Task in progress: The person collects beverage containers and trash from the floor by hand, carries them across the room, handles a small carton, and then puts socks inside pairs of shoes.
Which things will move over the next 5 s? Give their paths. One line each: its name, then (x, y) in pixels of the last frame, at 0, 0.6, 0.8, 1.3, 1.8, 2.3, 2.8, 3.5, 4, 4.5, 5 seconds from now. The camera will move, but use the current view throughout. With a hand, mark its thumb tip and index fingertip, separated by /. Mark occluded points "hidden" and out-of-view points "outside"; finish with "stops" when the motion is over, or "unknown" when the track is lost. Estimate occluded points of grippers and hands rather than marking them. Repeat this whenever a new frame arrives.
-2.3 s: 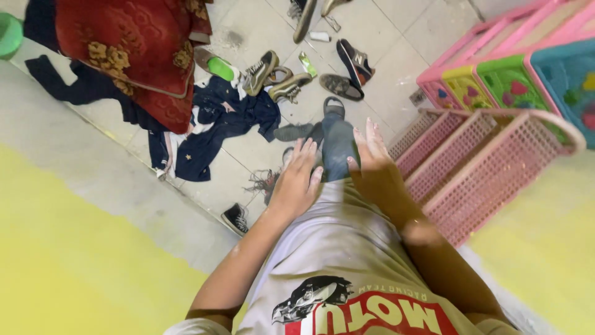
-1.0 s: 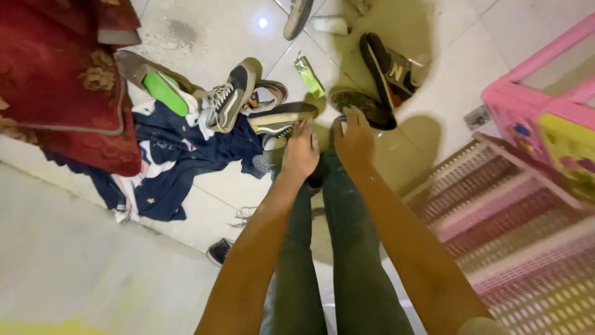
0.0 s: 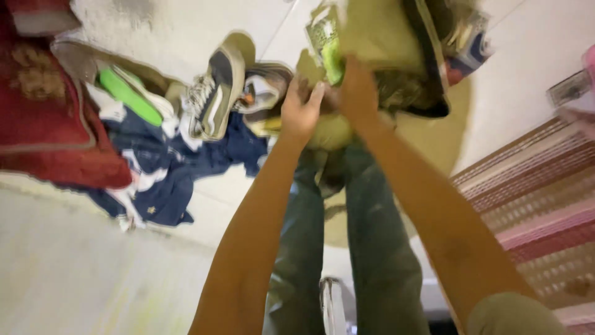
green drink carton: (327, 48) (319, 44) (318, 42) (329, 47) (353, 36) (357, 29) (344, 35) (385, 64) (432, 160) outside outside
crumpled pale wrapper: outside outside outside outside outside outside outside (425, 18) hidden hidden hidden
left hand: (320, 86)/(307, 72) (337, 53)/(314, 37) (332, 49)/(307, 34) (338, 49)/(333, 36) (364, 19)/(362, 17) (370, 14)/(367, 9) (358, 24)/(354, 15) (403, 52)/(386, 40) (462, 151)/(431, 118) outside/(548, 312) outside
right hand: (325, 84)/(343, 58) (361, 53)/(363, 30) (364, 21)/(365, 0) (365, 3)/outside (372, 20)/(387, 8) (392, 0)/outside outside (411, 58)/(412, 38) (467, 149)/(467, 124) outside outside

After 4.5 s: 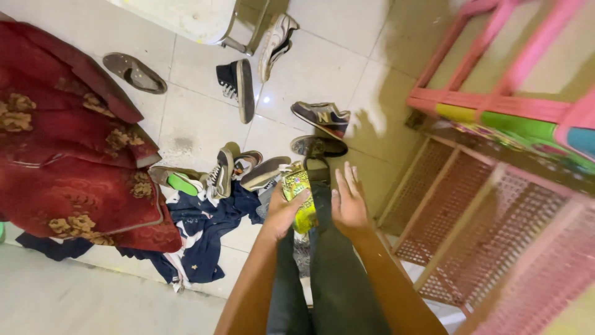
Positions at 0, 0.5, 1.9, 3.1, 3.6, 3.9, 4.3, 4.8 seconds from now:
green drink carton: (299, 198) (314, 237) (377, 265) (371, 156) (373, 146) (376, 137) (374, 139) (369, 150)
dark cigarette pack: (416, 119) (416, 119) (416, 119) (416, 119) (404, 126) (397, 129) (388, 134) (389, 149)
left hand: (306, 192)/(300, 179) (327, 239)/(311, 210) (388, 276)/(379, 237) (378, 157)/(375, 148) (380, 146)/(374, 139) (383, 138)/(377, 131) (383, 141)/(376, 135) (376, 151)/(372, 141)
right hand: (336, 191)/(338, 169) (341, 239)/(347, 206) (405, 293)/(431, 277) (386, 163)/(399, 155) (388, 141)/(396, 135) (394, 137)/(400, 132) (387, 141)/(393, 138) (380, 153)/(384, 154)

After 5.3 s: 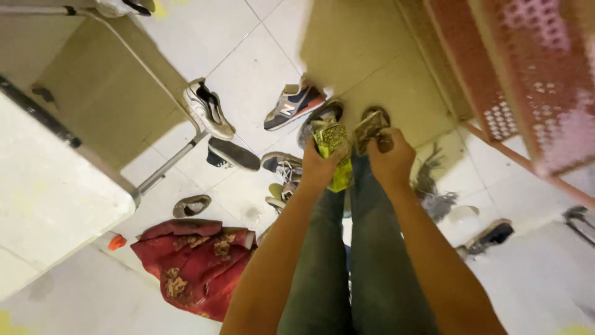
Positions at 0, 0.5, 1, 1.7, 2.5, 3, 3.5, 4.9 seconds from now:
green drink carton: (334, 155) (366, 258) outside outside outside outside outside outside
dark cigarette pack: (371, 129) (419, 265) outside outside outside outside outside outside
left hand: (344, 147)/(329, 135) (384, 262)/(364, 222) outside/(488, 301) outside outside outside outside outside
right hand: (372, 138)/(381, 133) (412, 245)/(419, 233) outside outside outside outside outside outside

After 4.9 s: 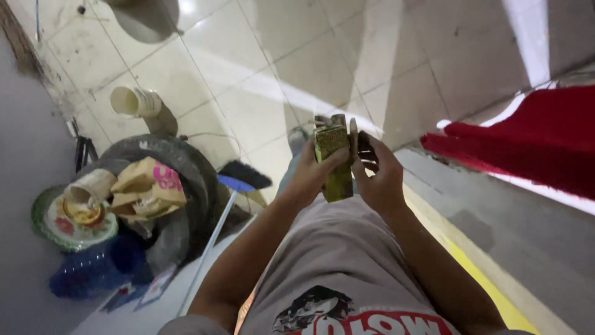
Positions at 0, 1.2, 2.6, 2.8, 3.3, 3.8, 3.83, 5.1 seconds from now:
green drink carton: (334, 161) outside outside outside outside outside outside outside
dark cigarette pack: (360, 146) outside outside outside outside outside stops
left hand: (343, 154)/(336, 136) outside outside outside outside outside outside outside
right hand: (355, 159)/(363, 135) outside outside outside outside outside outside outside

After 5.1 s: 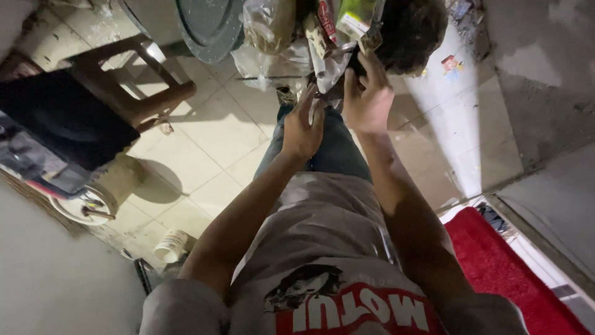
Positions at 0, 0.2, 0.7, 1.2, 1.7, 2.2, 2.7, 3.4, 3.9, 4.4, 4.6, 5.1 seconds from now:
left hand: (320, 105)/(314, 83) (321, 128)/(313, 103) (308, 186)/(291, 163) (252, 236)/(228, 224) (222, 275)/(200, 267) (198, 290)/(178, 288) (200, 310)/(185, 316) outside outside outside outside outside
right hand: (349, 70)/(361, 51) (346, 111)/(347, 89) (334, 176)/(324, 147) (266, 230)/(246, 208) (217, 277)/(194, 263) (187, 286)/(163, 279) (190, 301)/(170, 300) outside outside outside outside outside

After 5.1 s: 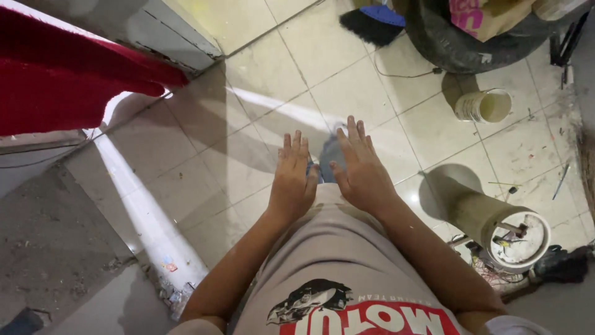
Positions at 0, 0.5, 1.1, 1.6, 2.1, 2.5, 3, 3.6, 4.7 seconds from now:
left hand: (314, 169)/(304, 138) (314, 56)/(300, 28) outside outside outside outside outside outside outside
right hand: (334, 164)/(341, 130) (336, 50)/(342, 5) outside outside outside outside outside outside outside

